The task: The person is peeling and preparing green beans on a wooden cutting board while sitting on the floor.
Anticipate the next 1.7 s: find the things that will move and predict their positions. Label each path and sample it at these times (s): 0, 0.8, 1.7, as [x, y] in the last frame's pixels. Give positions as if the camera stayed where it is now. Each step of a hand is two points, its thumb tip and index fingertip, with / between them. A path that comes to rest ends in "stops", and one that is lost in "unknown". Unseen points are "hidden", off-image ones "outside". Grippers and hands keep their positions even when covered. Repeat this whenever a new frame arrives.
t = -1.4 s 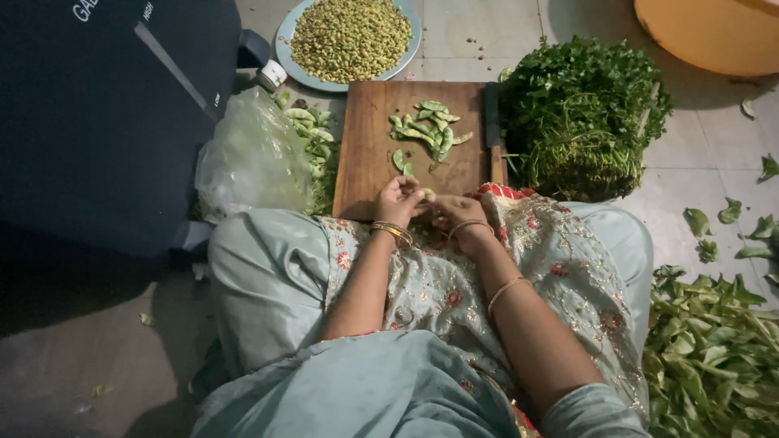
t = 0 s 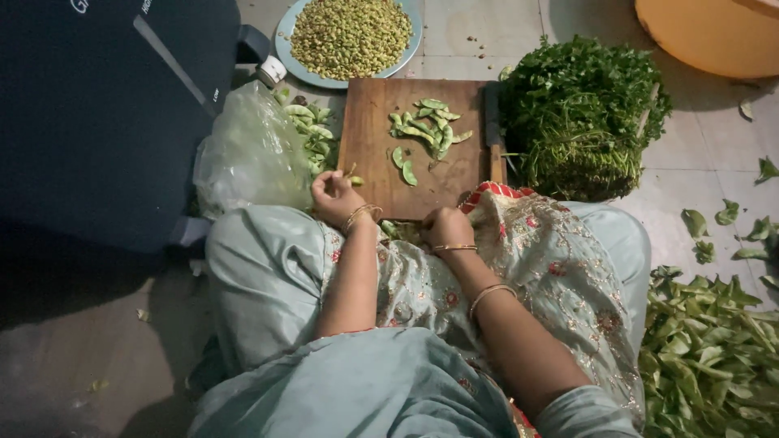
green bean pod: [354, 180] [349, 187] [358, 157]
left hand: [339, 173]/[334, 173] [334, 147]/[336, 151] [361, 168]/[356, 161]
right hand: [423, 230]/[423, 225] [454, 197]/[449, 193] [383, 158]/[384, 167]

